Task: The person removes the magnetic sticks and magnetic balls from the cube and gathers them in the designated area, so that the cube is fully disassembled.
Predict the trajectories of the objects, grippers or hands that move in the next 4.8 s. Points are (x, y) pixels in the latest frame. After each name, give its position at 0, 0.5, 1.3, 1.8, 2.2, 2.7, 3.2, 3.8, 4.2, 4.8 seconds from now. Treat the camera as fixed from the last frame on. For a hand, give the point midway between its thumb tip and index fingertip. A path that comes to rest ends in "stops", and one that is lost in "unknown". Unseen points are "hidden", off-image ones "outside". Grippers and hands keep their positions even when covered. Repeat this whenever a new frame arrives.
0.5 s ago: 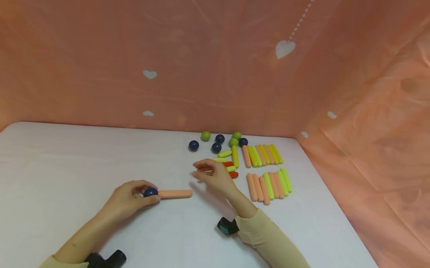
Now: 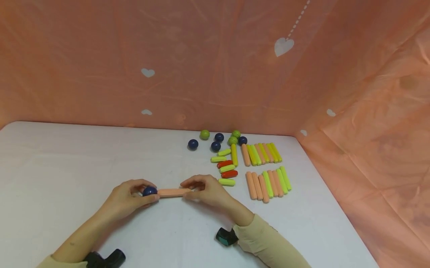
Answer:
peach magnetic stick: (175, 192) (176, 196) (228, 175) (262, 170) (278, 167) (292, 173) (290, 176) stops
dark blue magnetic ball: (150, 193) (151, 193) (152, 194) (152, 193) (152, 193) (152, 193) (152, 193) (161, 191) (183, 187) (187, 191)
left hand: (155, 193) (156, 193) (156, 194) (156, 194) (156, 194) (156, 194) (156, 194) (166, 191) (187, 188) (188, 189)
right hand: (180, 191) (181, 197) (231, 179) (263, 174) (280, 172) (292, 177) (291, 182) (278, 171) (263, 171) (242, 170)

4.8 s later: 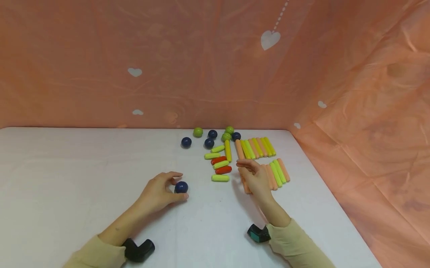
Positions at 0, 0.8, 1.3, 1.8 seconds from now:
dark blue magnetic ball: (181, 188) (179, 192) (178, 191) (184, 172)
left hand: (182, 186) (135, 189) stops
right hand: (235, 165) (182, 183) (173, 192) (178, 174)

